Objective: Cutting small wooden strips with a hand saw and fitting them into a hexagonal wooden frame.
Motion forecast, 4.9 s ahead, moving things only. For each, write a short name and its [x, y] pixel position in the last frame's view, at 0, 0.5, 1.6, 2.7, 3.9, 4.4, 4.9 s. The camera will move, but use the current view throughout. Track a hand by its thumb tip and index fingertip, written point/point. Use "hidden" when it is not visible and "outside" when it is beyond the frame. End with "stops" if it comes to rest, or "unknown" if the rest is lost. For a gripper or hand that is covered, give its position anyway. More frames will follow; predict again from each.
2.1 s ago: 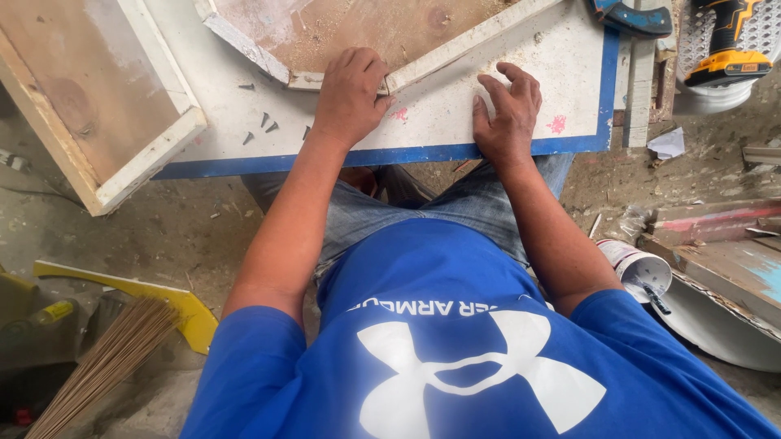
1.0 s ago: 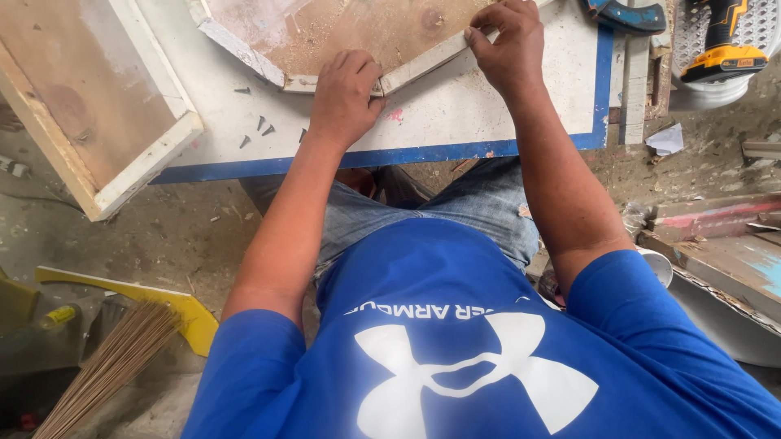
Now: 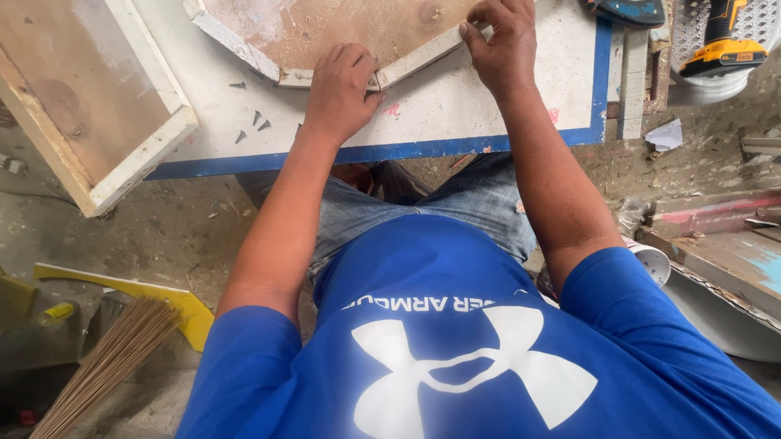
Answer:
left hand: [386, 97]/[371, 77] [463, 105]/[461, 49] [457, 30]/[453, 33] [461, 106]/[470, 99] [453, 123]/[435, 108] [453, 124]/[435, 108] [451, 98]/[438, 73]

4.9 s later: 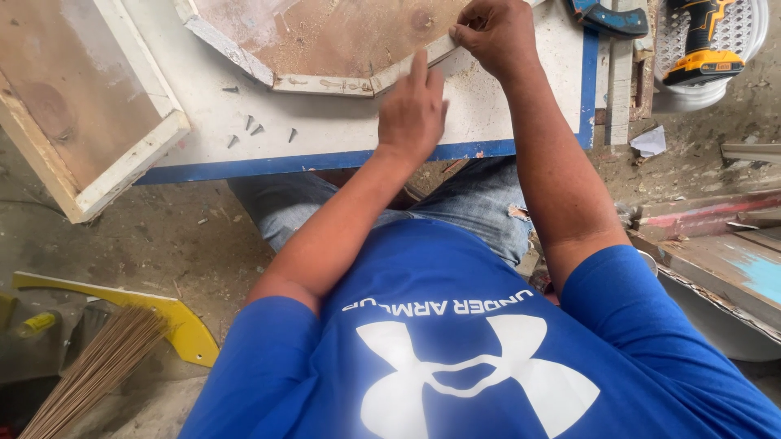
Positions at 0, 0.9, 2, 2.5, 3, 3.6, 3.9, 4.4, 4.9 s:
left hand: [443, 101]/[430, 77] [447, 50]/[445, 37] [433, 48]/[445, 35] [439, 49]/[446, 36] [455, 74]/[467, 77] [470, 126]/[471, 134] [455, 58]/[451, 34] [451, 41]/[445, 40] [449, 43]/[447, 34]

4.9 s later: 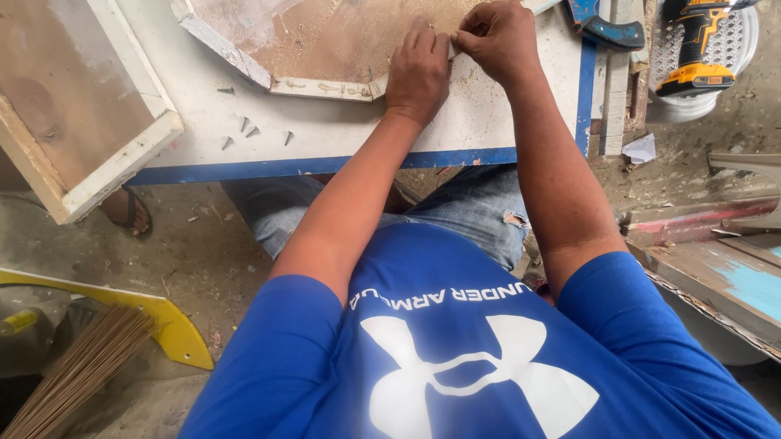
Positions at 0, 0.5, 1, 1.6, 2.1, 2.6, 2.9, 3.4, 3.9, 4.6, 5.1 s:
left hand: [447, 51]/[445, 42] [428, 49]/[437, 27] [427, 47]/[437, 26] [423, 44]/[435, 23] [425, 45]/[435, 24] [441, 63]/[444, 40] [440, 62]/[443, 50] [439, 61]/[446, 44] [440, 59]/[445, 46] [446, 61]/[445, 50] [435, 63]/[443, 39]
right hand: [452, 33]/[458, 36] [452, 35]/[459, 36] [453, 35]/[460, 36] [453, 35]/[459, 38] [452, 35]/[459, 38] [455, 34]/[460, 37] [454, 35]/[459, 39] [451, 36]/[459, 39] [452, 36]/[458, 39] [487, 9]/[491, 16] [596, 39]/[601, 5]

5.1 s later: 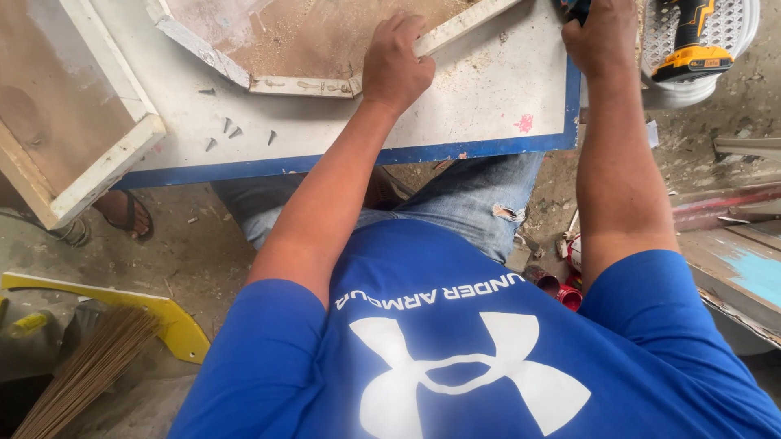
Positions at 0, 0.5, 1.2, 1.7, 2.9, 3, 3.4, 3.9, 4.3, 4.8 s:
hand saw with blue handle: [574, 5] outside [462, 74] [461, 77] [460, 72] [460, 72] [462, 72] [462, 73] [464, 72] [457, 77]
left hand: [415, 57]/[423, 32] [420, 34]/[416, 31] [424, 33]/[420, 41] stops
right hand: [582, 25]/outside [608, 15]/[619, 18] [474, 120]/[480, 89] [471, 124]/[476, 92] [474, 122]/[478, 89] [475, 121]/[478, 88] [475, 122]/[478, 88] [477, 122]/[480, 87] [479, 120]/[482, 86] [461, 131]/[469, 92]

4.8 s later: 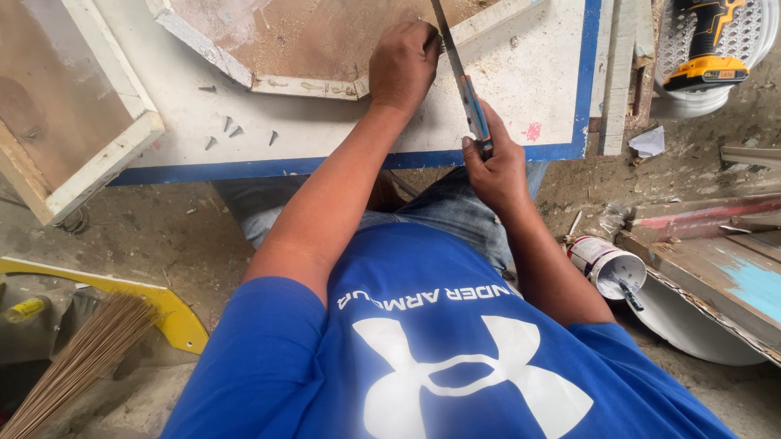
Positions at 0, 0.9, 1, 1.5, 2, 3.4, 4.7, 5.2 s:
hand saw with blue handle: [466, 87] [461, 86] [461, 86] [462, 86] [462, 87] [462, 86] [462, 83] [469, 114]
right hand: [468, 140]/[478, 102] [460, 143]/[473, 101] [461, 142]/[473, 101] [461, 143]/[472, 102] [461, 143]/[473, 102] [461, 144]/[472, 101] [463, 142]/[472, 100] [471, 171]/[481, 133]

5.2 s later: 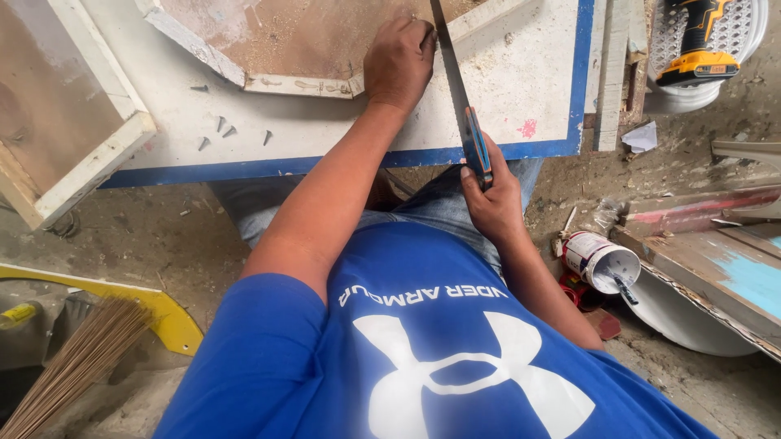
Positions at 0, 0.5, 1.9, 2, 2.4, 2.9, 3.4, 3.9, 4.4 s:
hand saw with blue handle: [465, 112] [473, 131] [472, 127] [472, 127] [473, 126] [465, 108] [450, 54] [569, 46] [564, 12]
long white wooden strip: [444, 37] [451, 34] [454, 32] [455, 32] [455, 28] [455, 30] [455, 32] [443, 31] [429, 26]
left hand: [434, 32]/[427, 42] [436, 33]/[427, 42] [430, 34]/[428, 36] [433, 33]/[427, 37] [434, 33]/[425, 41] [434, 32]/[423, 41] [431, 31]/[423, 41] [450, 51]/[436, 28] [434, 43]/[417, 41]
right hand: [467, 170]/[477, 131] [486, 210]/[492, 172] [488, 209]/[494, 172] [488, 209]/[495, 172] [492, 200]/[496, 165] [479, 177]/[486, 140] [464, 117]/[463, 76] [543, 108]/[576, 78] [539, 80]/[573, 49]

